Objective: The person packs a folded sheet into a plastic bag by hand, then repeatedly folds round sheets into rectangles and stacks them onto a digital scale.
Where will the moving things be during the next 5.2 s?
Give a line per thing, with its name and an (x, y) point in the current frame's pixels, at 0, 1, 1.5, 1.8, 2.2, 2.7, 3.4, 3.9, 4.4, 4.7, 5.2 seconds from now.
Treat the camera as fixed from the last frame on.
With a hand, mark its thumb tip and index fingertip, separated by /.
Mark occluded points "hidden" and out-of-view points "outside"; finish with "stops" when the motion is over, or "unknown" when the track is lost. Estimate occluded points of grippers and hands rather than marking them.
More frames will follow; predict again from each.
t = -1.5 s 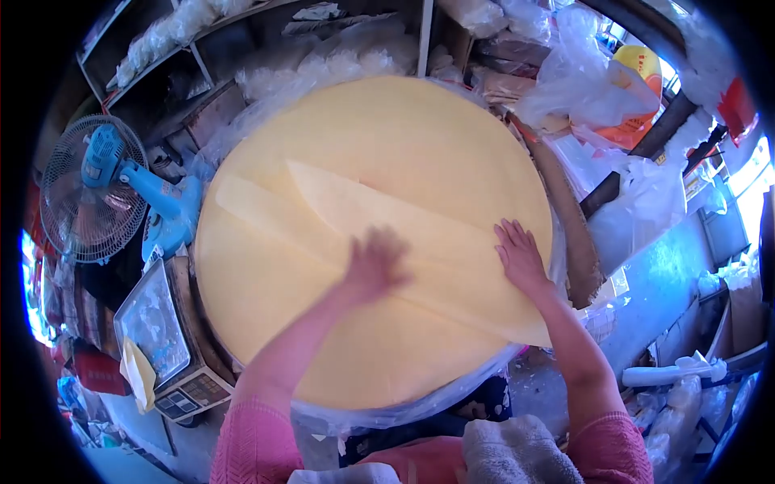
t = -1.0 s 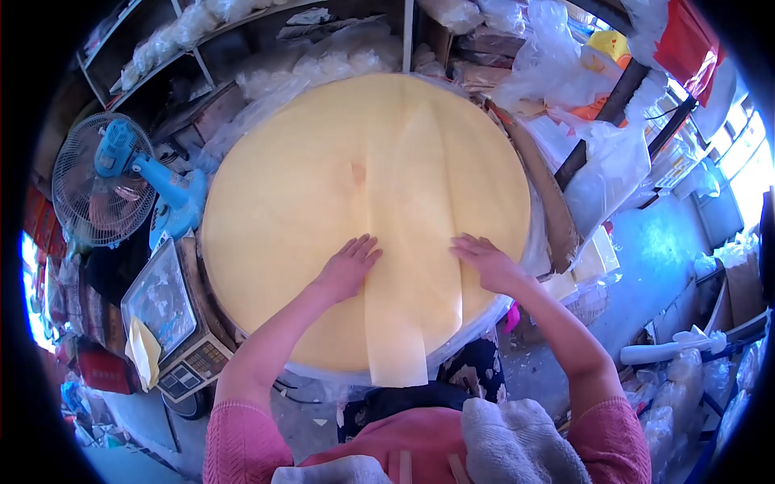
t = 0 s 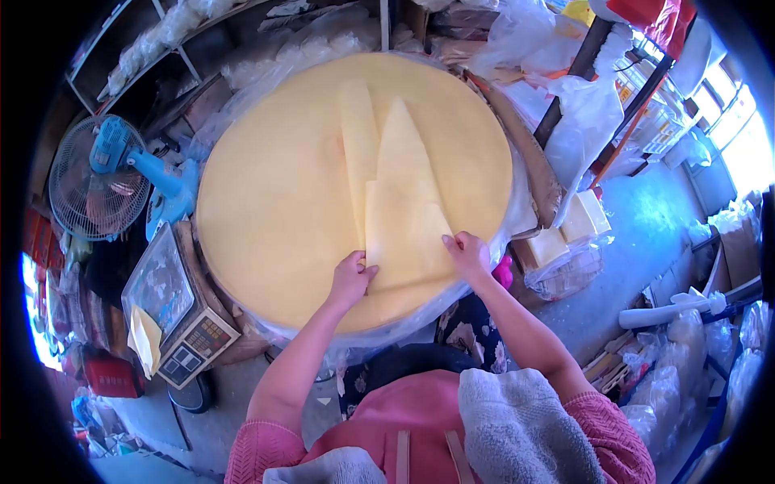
pale yellow round sheet: (397, 206) (396, 195) (396, 213) (401, 217) (399, 213) (397, 213) (392, 212) (396, 210) (393, 218) (386, 243) (161, 284)
pale yellow round sheet: (321, 194) (321, 194) (321, 194) (321, 194) (321, 194) (321, 194) (321, 194) (321, 194) (321, 194) (321, 194) (329, 212)
left hand: (378, 270)/(369, 258) (350, 158)/(339, 150) (352, 168)/(352, 163) (365, 212)/(361, 186) (398, 242)/(386, 214) (370, 278)/(376, 248) (353, 246)/(348, 240) (381, 211)/(365, 186) (380, 220)/(353, 196) (371, 266)/(352, 253) (158, 301)/(146, 293)
right hand: (444, 240)/(455, 249) (428, 161)/(435, 144) (427, 149)/(423, 143) (430, 160)/(441, 153) (423, 192)/(424, 170) (437, 213)/(416, 199) (433, 220)/(440, 222) (420, 204)/(421, 169) (437, 202)/(452, 175) (406, 246)/(407, 232) (347, 320)/(337, 302)

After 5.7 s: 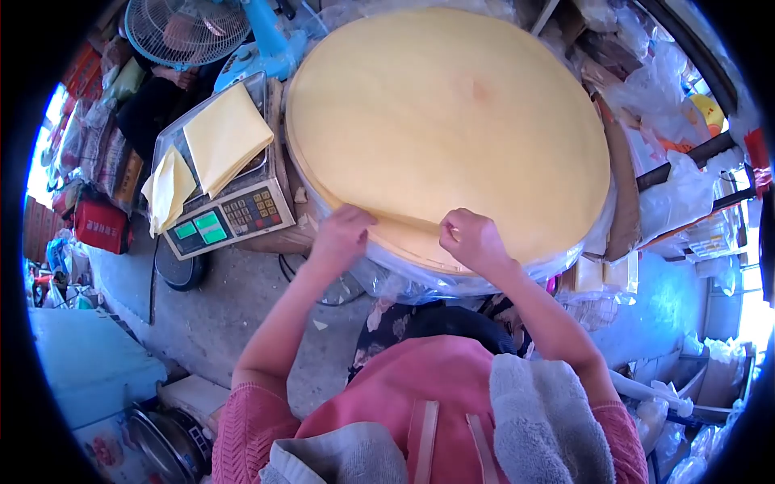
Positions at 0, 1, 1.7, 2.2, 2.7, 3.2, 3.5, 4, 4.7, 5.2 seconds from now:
pale yellow round sheet: (448, 133) (447, 73) (465, 22) (519, 16) (496, 113) (482, 114) (481, 112) (479, 117) (480, 144) (471, 139)
right hand: (446, 234)/(450, 232) (483, 52)/(492, 52) outside (673, 117)/(671, 94) (551, 228)/(545, 196) (550, 187)/(556, 190) (529, 180)/(534, 160) (581, 172)/(585, 153) (613, 159)/(614, 148) (599, 180)/(588, 155)

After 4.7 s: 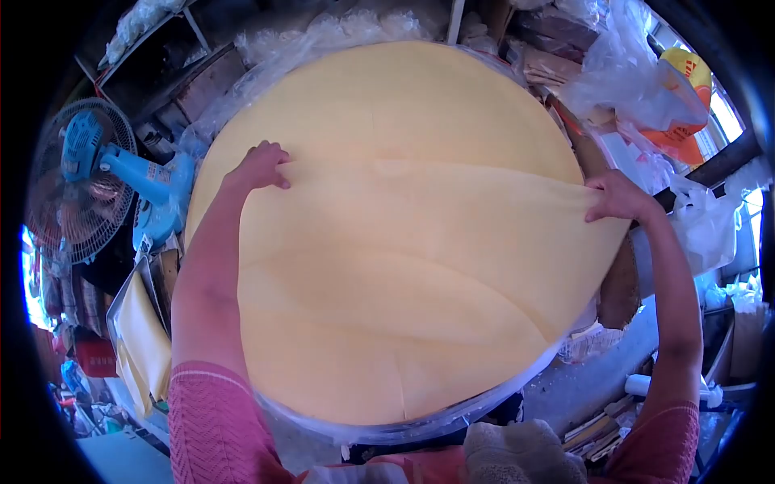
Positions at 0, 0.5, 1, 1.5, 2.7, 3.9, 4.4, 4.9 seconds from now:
pale yellow round sheet: (406, 248) (394, 243) (396, 247) (396, 259) (444, 297) (440, 259) (437, 226) (458, 309)
left hand: (280, 186)/(283, 163) (271, 205)/(280, 188) (368, 233)/(361, 195) (385, 328)/(393, 280) (388, 363)/(380, 370) (425, 340)/(416, 307) (381, 195)/(373, 201) (380, 322)/(387, 292)
right hand: (592, 220)/(592, 199) (575, 238)/(556, 210) (454, 230)/(442, 204) (559, 239)/(554, 218) (493, 318)/(503, 306) (472, 226)/(485, 197) (473, 196)/(477, 189) (522, 289)/(529, 265)

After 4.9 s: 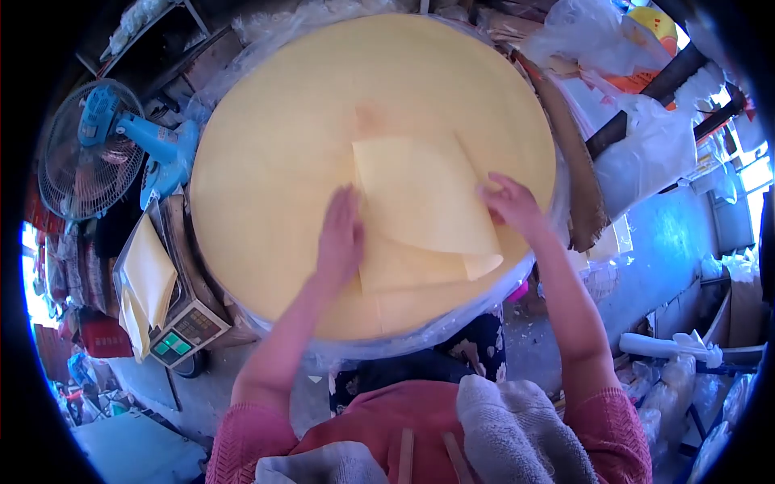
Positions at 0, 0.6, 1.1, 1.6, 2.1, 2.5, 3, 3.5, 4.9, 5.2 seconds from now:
pale yellow round sheet: (421, 212) (408, 210) (410, 203) (416, 223) (413, 208) (416, 209) (430, 273) (269, 259) (149, 269) (148, 270)
left hand: (353, 225)/(358, 195) (410, 271)/(402, 228) (388, 288)/(393, 251) (362, 269)/(358, 262) (399, 208)/(386, 173) (403, 208)/(387, 180) (407, 277)/(396, 238) (276, 312)/(259, 286) (141, 294)/(128, 277) (138, 293)/(129, 289)
right hand: (479, 193)/(489, 180) (449, 225)/(455, 195) (466, 240)/(442, 221) (467, 246)/(470, 243) (453, 206)/(466, 203) (430, 204)/(424, 173) (445, 267)/(446, 232) (277, 310)/(271, 281) (408, 280)/(401, 259) (376, 298)/(368, 284)

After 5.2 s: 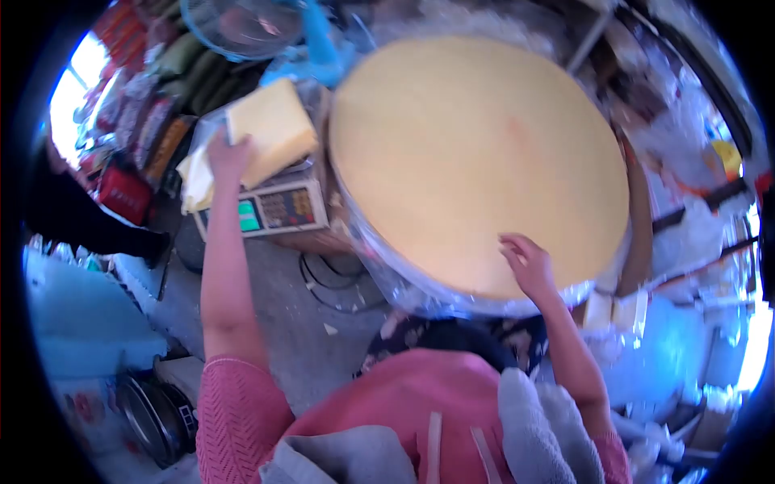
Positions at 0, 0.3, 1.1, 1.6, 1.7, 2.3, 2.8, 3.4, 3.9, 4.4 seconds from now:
pale yellow round sheet: (478, 166) (481, 170) (480, 157) (477, 158) (477, 158) (489, 144) (493, 89) (557, 133) (534, 166) (517, 143)
left hand: (250, 139)/(238, 132) (378, 245)/(397, 234) (403, 245)/(408, 226) (416, 241)/(404, 222) (416, 239)/(404, 221) (423, 230)/(419, 205) (469, 210)/(463, 180) (424, 141)/(390, 110) (461, 172)/(468, 168) (469, 159)/(477, 126)
right hand: (506, 250)/(504, 238) (446, 267)/(447, 250) (456, 245)/(455, 241) (448, 246)/(451, 243) (444, 247)/(448, 243) (426, 204)/(438, 197) (556, 72)/(563, 68) (653, 230)/(649, 212) (536, 265)/(537, 237) (573, 235)/(579, 247)

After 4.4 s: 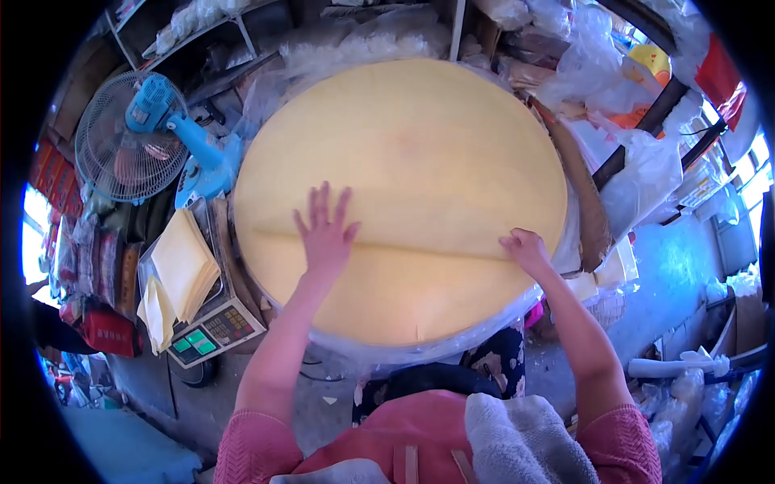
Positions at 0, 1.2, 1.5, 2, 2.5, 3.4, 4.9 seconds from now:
pale yellow round sheet: (406, 175) (411, 168) (416, 190) (409, 195) (410, 198) (453, 214) (443, 239)
left hand: (354, 223)/(344, 189) (329, 162)/(330, 138) (327, 161)/(326, 142) (307, 164)/(315, 156) (370, 178)/(370, 154) (398, 259)/(412, 242) (403, 293)/(396, 297)
right hand: (502, 241)/(515, 249) (512, 172)/(509, 148) (533, 178)/(533, 168) (541, 192)/(518, 173) (461, 186)/(450, 168) (514, 263)/(498, 248) (491, 274)/(496, 273)

